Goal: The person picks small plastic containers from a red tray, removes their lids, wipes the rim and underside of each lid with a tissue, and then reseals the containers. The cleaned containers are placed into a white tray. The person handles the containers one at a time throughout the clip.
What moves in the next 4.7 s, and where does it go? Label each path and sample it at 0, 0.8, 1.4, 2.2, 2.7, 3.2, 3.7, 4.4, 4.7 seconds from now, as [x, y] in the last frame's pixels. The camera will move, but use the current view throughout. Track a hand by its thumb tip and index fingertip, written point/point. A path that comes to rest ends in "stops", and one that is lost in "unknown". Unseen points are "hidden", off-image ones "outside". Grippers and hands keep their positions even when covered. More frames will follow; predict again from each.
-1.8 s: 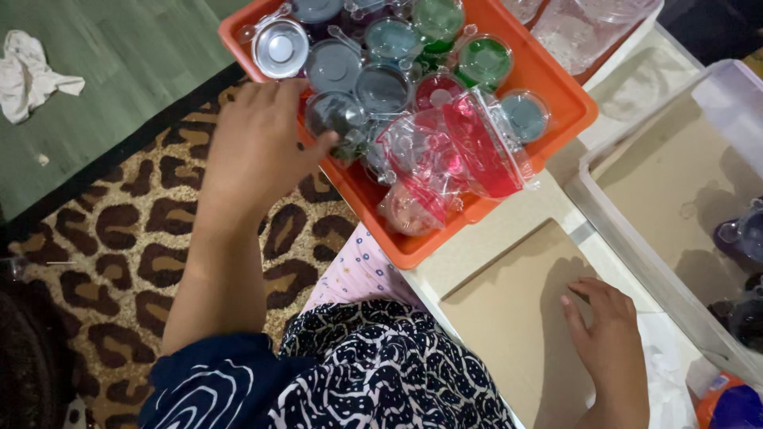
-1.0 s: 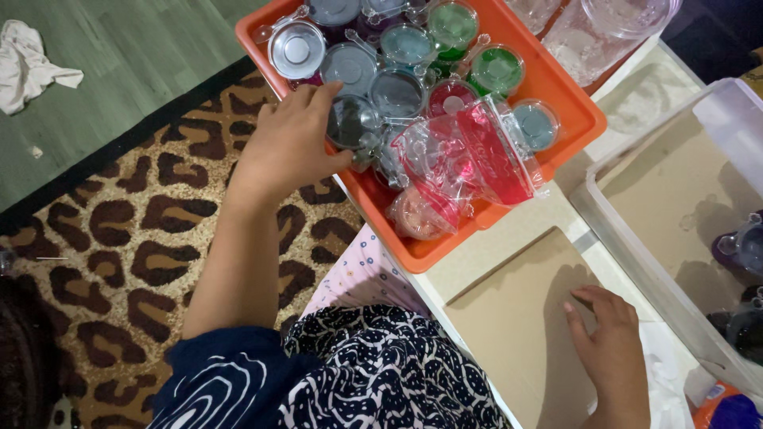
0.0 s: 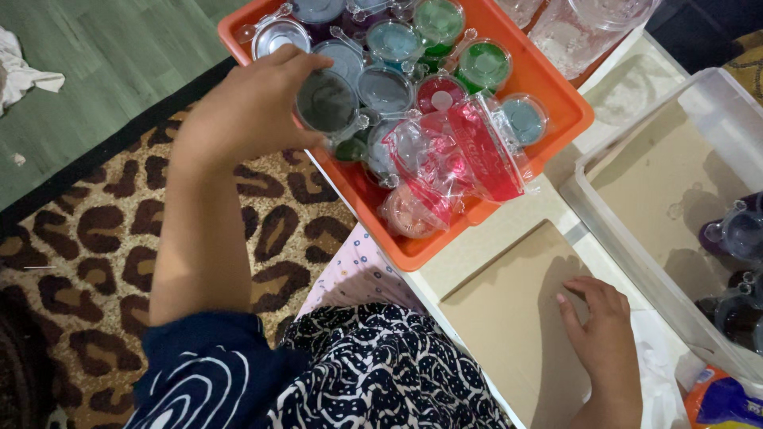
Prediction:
small lidded plastic cup with dark contents: [327, 102] [567, 304] [624, 271] [626, 271] [630, 285] [633, 280] [616, 283] stops
left hand: [322, 144]/[325, 56] [532, 346]/[583, 250] [618, 308]/[647, 242] [623, 311]/[633, 238] [610, 309]/[635, 255] [624, 254]/[654, 256] [620, 240]/[643, 266] [615, 248]/[638, 270] [612, 247]/[637, 270]
right hand: [561, 301]/[569, 283] [564, 306]/[563, 286] [694, 332]/[700, 332] [636, 310]/[673, 296] [595, 300]/[631, 296] [615, 302]/[629, 303] [591, 306]/[609, 303] [593, 306]/[613, 311] [591, 307]/[610, 311]

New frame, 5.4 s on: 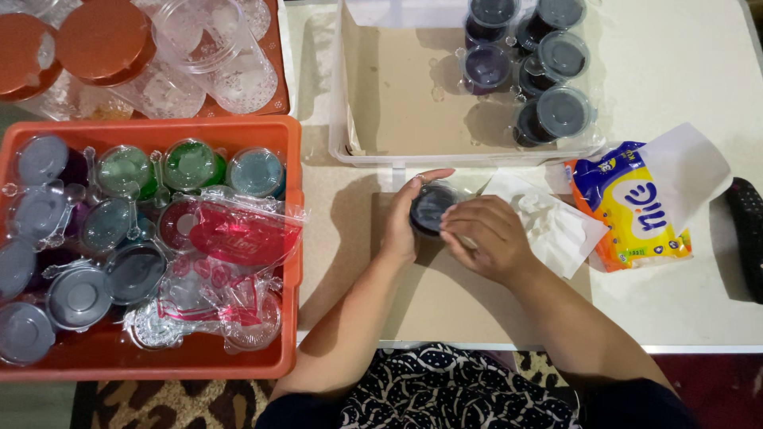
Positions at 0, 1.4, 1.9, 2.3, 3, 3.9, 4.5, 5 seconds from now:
small lidded plastic cup with dark contents: [433, 210] [443, 214] [444, 211] [445, 212] [436, 212] [440, 213] [439, 221] [442, 222]
crumpled white tissue: [544, 223] [544, 223] [544, 223] [544, 223] [544, 229] [574, 205] [475, 168] [483, 162]
left hand: [415, 180]/[448, 174] [430, 186]/[446, 180] [434, 186]/[443, 177] [435, 187]/[440, 188] [423, 180]/[434, 181] [429, 178]/[445, 171] [431, 184]/[450, 181] [437, 185]/[454, 182]
right hand: [441, 231]/[449, 227] [457, 197]/[461, 190] [458, 197]/[461, 185] [476, 205]/[483, 200] [517, 210]/[528, 209] [589, 205]/[596, 198] [489, 172]/[499, 165] [509, 165]/[502, 160]

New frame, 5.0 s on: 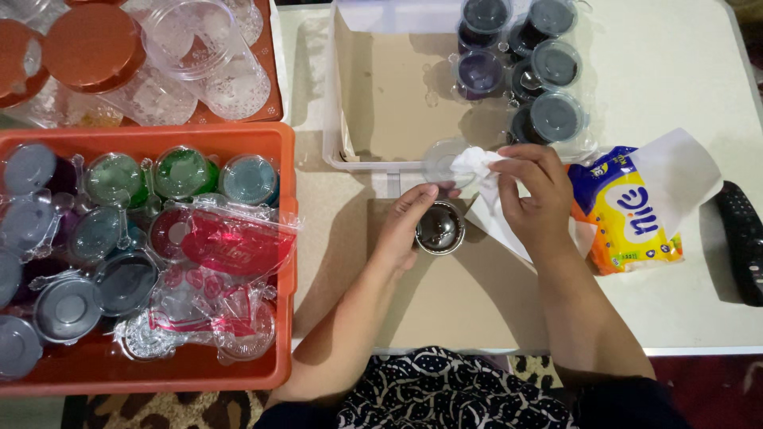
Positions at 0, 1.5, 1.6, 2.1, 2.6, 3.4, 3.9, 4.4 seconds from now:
crumpled white tissue: [480, 170] [492, 173] [495, 173] [485, 175] [462, 183] [480, 167] [471, 171] [466, 177]
right hand: [505, 170]/[497, 165] [474, 172]/[495, 151] [479, 170]/[501, 154] [483, 181]/[479, 169] [461, 205]/[448, 182] [481, 177]/[474, 161] [476, 181]/[468, 165] [473, 188]/[464, 172]

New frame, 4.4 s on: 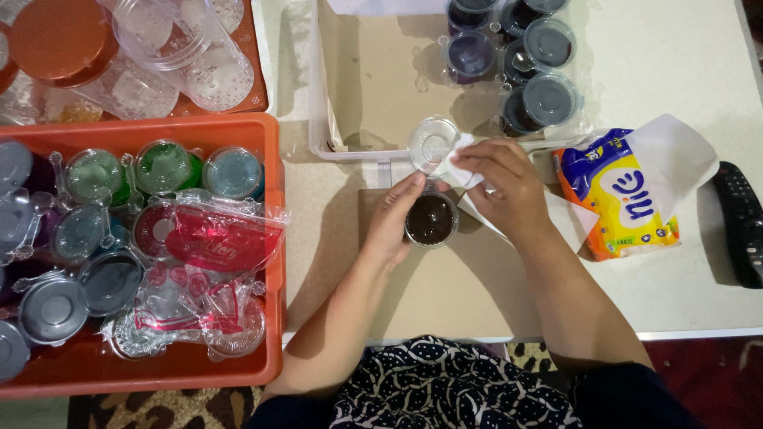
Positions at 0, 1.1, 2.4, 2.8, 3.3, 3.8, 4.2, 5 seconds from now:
small lidded plastic cup with dark contents: [429, 218] [437, 227] [439, 231] [441, 235] [434, 230] [440, 234] [433, 231] [429, 230]
crumpled white tissue: [459, 164] [453, 165] [450, 170] [458, 158] [450, 181] [460, 160] [451, 174] [477, 152]
left hand: [419, 179]/[437, 169] [432, 185]/[450, 176] [437, 194]/[450, 177] [440, 192]/[457, 189] [430, 194]/[439, 171] [440, 192]/[456, 183] [430, 190]/[444, 170] [427, 187]/[442, 163]
right hand: [468, 176]/[457, 159] [464, 186]/[446, 164] [458, 197]/[445, 164] [475, 178]/[453, 154] [456, 196]/[445, 184] [476, 180]/[450, 157] [466, 192]/[447, 172] [489, 172]/[469, 155]

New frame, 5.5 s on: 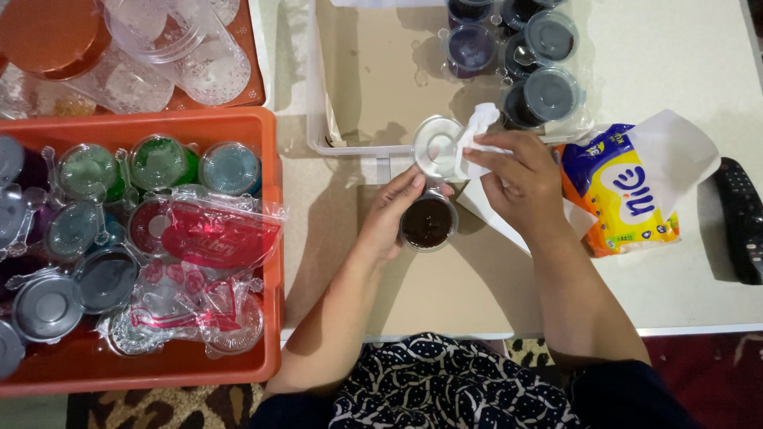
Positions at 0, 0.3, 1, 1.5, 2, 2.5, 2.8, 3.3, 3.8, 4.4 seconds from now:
crumpled white tissue: [478, 137] [492, 141] [452, 163] [467, 138] [457, 161] [476, 153] [466, 152] [472, 142] [470, 140] [464, 144]
left hand: [420, 178]/[435, 156] [410, 171]/[428, 150] [406, 170]/[430, 156] [404, 170]/[425, 156] [409, 172]/[427, 154] [412, 174]/[433, 157] [422, 182]/[439, 158] stops
right hand: [491, 167]/[470, 154] [510, 148]/[505, 138] [459, 188]/[439, 173] [490, 154]/[477, 143] [468, 184]/[453, 169] [476, 181]/[469, 166] [453, 175]/[454, 163] [463, 164]/[460, 152] [465, 163]/[459, 150] [462, 175]/[452, 163]

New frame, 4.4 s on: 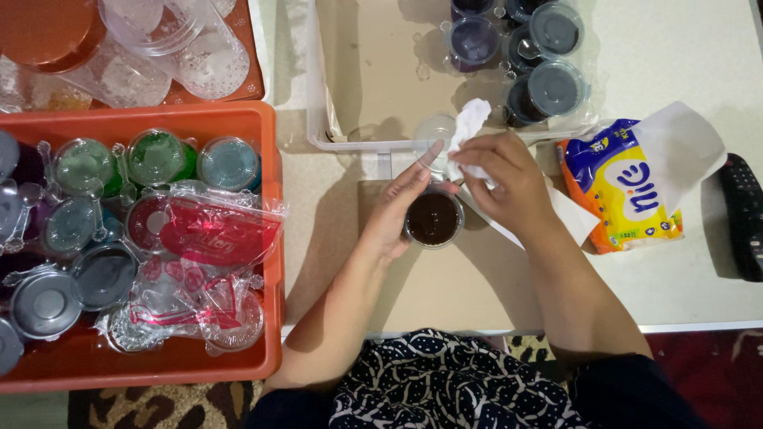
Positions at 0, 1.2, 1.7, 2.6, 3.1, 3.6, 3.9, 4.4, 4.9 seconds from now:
crumpled white tissue: [467, 137] [507, 124] [486, 147] [465, 153] [461, 161] [472, 135] [470, 140] [441, 159] [439, 164]
left hand: [425, 172]/[438, 148] [432, 177]/[452, 158] [437, 179]/[457, 166] [425, 173]/[444, 158] [428, 176]/[448, 166] [443, 186]/[462, 174] [441, 185]/[461, 174] [417, 177]/[434, 168] [415, 173]/[434, 174]
right hand: [465, 169]/[456, 157] [514, 134]/[520, 115] [493, 142]/[506, 137] [458, 177]/[451, 162] [455, 184]/[452, 160] [468, 164]/[463, 138] [475, 162]/[462, 129] [452, 187]/[437, 164] [456, 194]/[435, 170]

